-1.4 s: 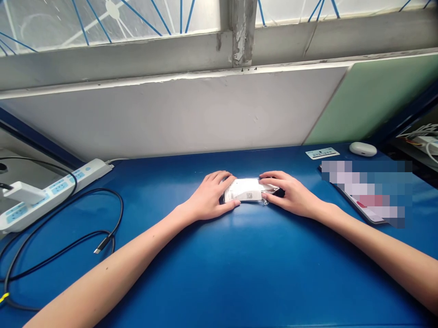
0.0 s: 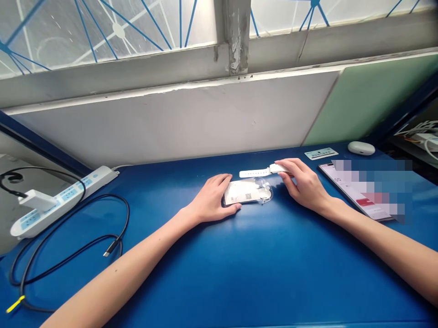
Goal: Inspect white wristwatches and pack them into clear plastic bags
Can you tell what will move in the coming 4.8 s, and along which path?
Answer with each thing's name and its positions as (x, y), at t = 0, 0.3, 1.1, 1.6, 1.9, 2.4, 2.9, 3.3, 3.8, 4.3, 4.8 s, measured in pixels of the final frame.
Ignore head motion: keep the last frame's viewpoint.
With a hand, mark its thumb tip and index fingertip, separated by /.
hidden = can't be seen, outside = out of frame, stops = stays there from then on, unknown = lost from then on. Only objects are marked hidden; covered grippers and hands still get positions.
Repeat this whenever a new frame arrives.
white wristwatch: (270, 170) (270, 176) (242, 178) (246, 176) (244, 177) (242, 178) (242, 178) (242, 175) stops
clear plastic bag with white label: (246, 191) (238, 194) stops
left hand: (239, 207)/(235, 177) (245, 196)/(241, 165) (251, 182)/(255, 196) (254, 189)/(267, 202) (254, 188)/(267, 201) (251, 189)/(266, 202) (250, 189)/(265, 202) (249, 188)/(263, 199) (247, 182)/(255, 191) (252, 185)/(260, 189) (253, 189)/(261, 197)
right hand: (282, 175)/(275, 163) (277, 183)/(267, 171) (235, 151)/(225, 158) (243, 148)/(229, 158) (242, 154)/(226, 162) (237, 159)/(223, 164) (238, 157)/(223, 167) (243, 153)/(224, 161) (244, 153)/(227, 159) (242, 146)/(237, 155) (235, 162)/(225, 161)

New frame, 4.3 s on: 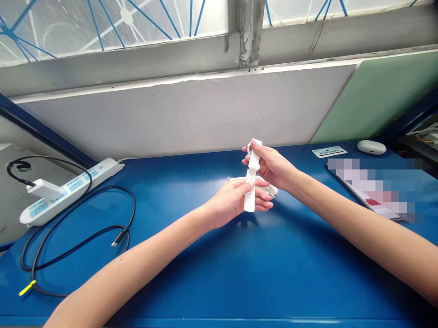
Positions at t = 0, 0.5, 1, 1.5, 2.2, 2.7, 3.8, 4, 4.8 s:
white wristwatch: (253, 169) (250, 167) (251, 169) (249, 170) (249, 171) (252, 171) (244, 166) (245, 168) (250, 176)
left hand: (261, 180)/(268, 184) (262, 183)/(269, 192) (262, 185)/(270, 195) (263, 187)/(270, 195) (260, 188)/(269, 191) (257, 188)/(271, 193) (246, 172)/(262, 172) (257, 180)/(267, 184) (262, 185)/(272, 195)
right hand: (251, 140)/(246, 150) (243, 157)/(233, 156) (244, 157)/(234, 157) (259, 137)/(231, 155) (264, 138)/(233, 154) (257, 147)/(236, 146) (243, 149)/(242, 155) (239, 155)/(242, 162) (245, 149)/(227, 160)

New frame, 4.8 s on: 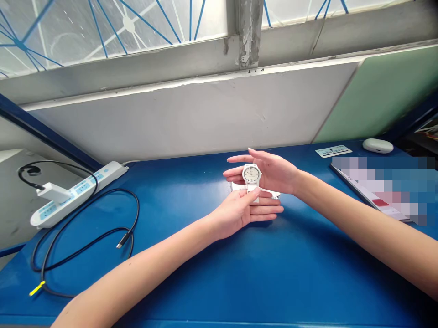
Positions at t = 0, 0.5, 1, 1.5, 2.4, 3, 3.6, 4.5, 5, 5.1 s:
white wristwatch: (252, 178) (251, 177) (244, 167) (267, 193) (277, 182) (273, 185) (270, 188) hidden hidden hidden
left hand: (264, 186)/(275, 196) (258, 185)/(271, 196) (248, 177)/(251, 177) (257, 198)/(264, 182) (252, 200)/(253, 178) (253, 199)/(254, 182) (254, 200)/(255, 183) (256, 207)/(256, 181) (254, 203)/(258, 183) (254, 202)/(258, 183)
right hand: (247, 150)/(229, 162) (254, 142)/(231, 160) (246, 165)/(241, 156) (275, 206)/(272, 195) (289, 180)/(287, 179) (282, 192)/(268, 186) (281, 195)/(268, 192) (276, 203)/(267, 186) stops

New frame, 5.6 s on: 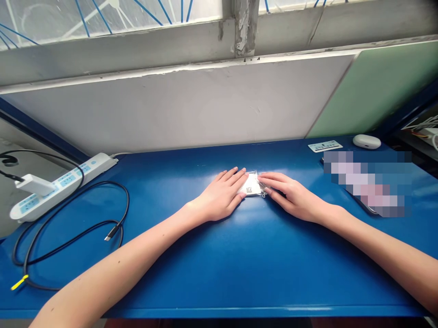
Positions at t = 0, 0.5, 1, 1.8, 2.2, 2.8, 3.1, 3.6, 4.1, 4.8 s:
white wristwatch: hidden hidden hidden (257, 180) (264, 184) (258, 194) (257, 193) (257, 188) stops
clear plastic bag with white label: (250, 184) (250, 184) (249, 184) (254, 181) (262, 187) (259, 197) (257, 194) (257, 190) stops
left hand: (246, 195)/(250, 176) (247, 195)/(250, 176) (249, 199)/(250, 176) (244, 193)/(250, 176) (249, 203)/(247, 166) (250, 211)/(255, 183) (249, 208)/(252, 189) (248, 202)/(247, 175) (250, 207)/(246, 174) (249, 207)/(244, 173)
right hand: (268, 192)/(255, 182) (265, 192)/(251, 181) (264, 193)/(249, 182) (276, 178)/(273, 177) (274, 170)/(269, 167) (262, 215)/(255, 176) (260, 210)/(256, 175) (265, 204)/(261, 169) (267, 202)/(263, 168) (269, 205)/(263, 167)

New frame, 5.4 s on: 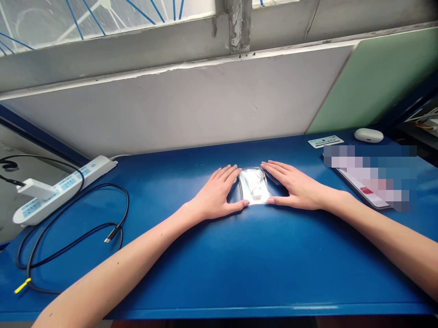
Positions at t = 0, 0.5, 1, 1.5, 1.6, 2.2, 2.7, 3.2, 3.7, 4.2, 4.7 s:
left hand: (248, 204)/(243, 171) (249, 204)/(244, 171) (248, 204)/(244, 171) (243, 193)/(240, 171) (241, 191)/(241, 172) (233, 183)/(232, 169) (244, 198)/(238, 169) stops

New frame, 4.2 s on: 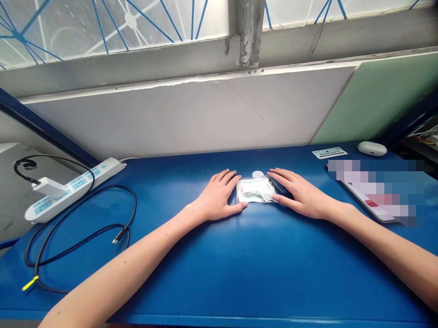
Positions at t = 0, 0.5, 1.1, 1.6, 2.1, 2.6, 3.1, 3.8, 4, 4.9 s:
right hand: (274, 198)/(267, 175) (274, 196)/(266, 174) (279, 188)/(266, 184) (276, 182)/(270, 181) (277, 186)/(271, 172) (273, 199)/(266, 175) stops

